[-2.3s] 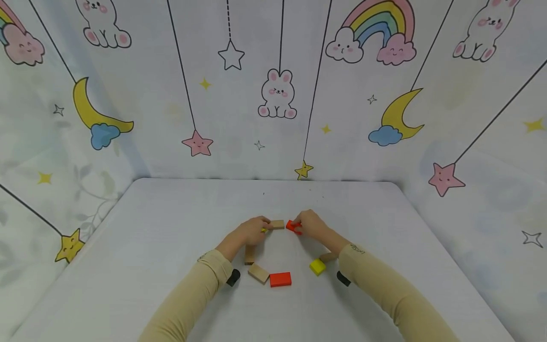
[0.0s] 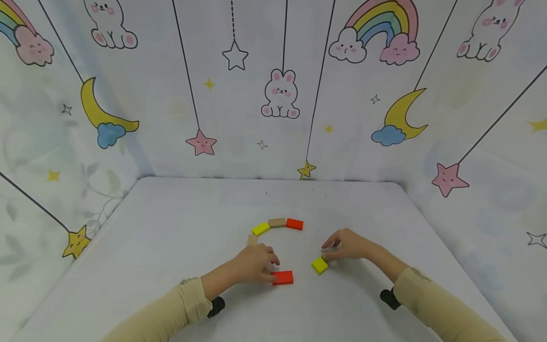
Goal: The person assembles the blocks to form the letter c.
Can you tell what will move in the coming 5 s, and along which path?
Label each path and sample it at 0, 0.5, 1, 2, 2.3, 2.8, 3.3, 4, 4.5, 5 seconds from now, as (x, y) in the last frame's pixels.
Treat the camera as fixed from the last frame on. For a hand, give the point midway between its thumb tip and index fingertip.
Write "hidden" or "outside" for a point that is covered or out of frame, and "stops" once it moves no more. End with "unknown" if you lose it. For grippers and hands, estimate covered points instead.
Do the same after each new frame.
plain wooden block: (331, 256) (327, 252) (313, 257) (305, 284) (302, 283) (300, 278) stops
small yellow square block: (320, 266) (320, 266) (320, 266) (320, 266) (320, 266) (320, 266) (320, 266) (321, 283) (322, 282) (323, 275)
left hand: (279, 274) (279, 281) (277, 282) (276, 285) (277, 285) (277, 284) (277, 284) (244, 260) (237, 258) (259, 267)
right hand: (324, 255) (323, 255) (312, 261) (305, 286) (302, 286) (299, 282) (299, 283) (315, 283) (321, 286) (321, 280)

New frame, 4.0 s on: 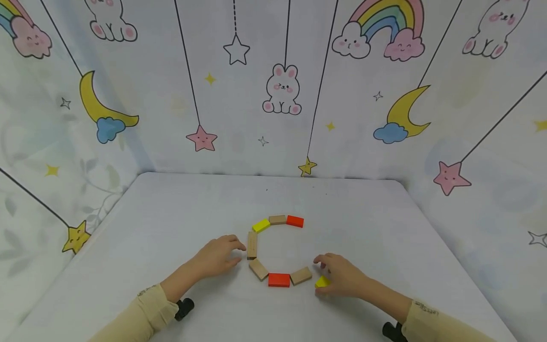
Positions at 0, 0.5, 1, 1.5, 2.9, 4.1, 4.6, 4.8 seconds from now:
small yellow square block: (323, 283) (323, 281) (324, 274) (318, 265) stops
left hand: (244, 257) (238, 255) (260, 264) (289, 286) (268, 225) (259, 228) stops
right hand: (315, 280) (322, 283) (322, 277) (314, 268) (307, 249) (282, 227) (287, 222) (294, 221)

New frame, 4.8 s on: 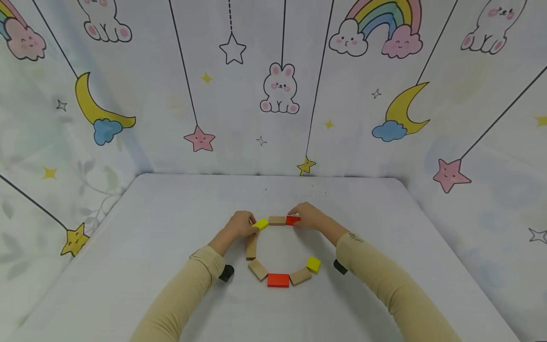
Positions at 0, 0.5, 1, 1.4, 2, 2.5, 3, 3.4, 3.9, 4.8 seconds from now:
left hand: (258, 228) (258, 228) (256, 226) (276, 260) (273, 283) (257, 284) (261, 276) (259, 277) (257, 277) (269, 287)
right hand: (293, 221) (295, 225) (296, 227) (307, 250) (307, 275) (294, 276) (284, 284) (283, 284) (281, 286) (304, 280)

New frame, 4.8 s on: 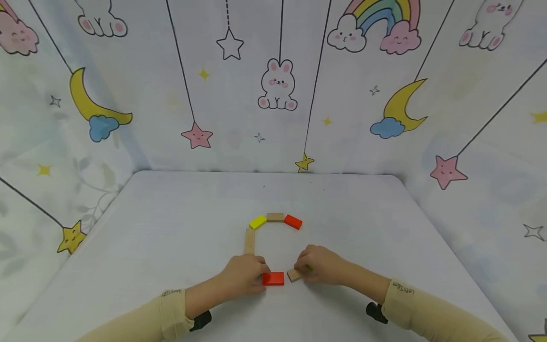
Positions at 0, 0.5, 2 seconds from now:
left hand: (267, 283) (272, 280) (233, 254)
right hand: (302, 276) (300, 275) (313, 265)

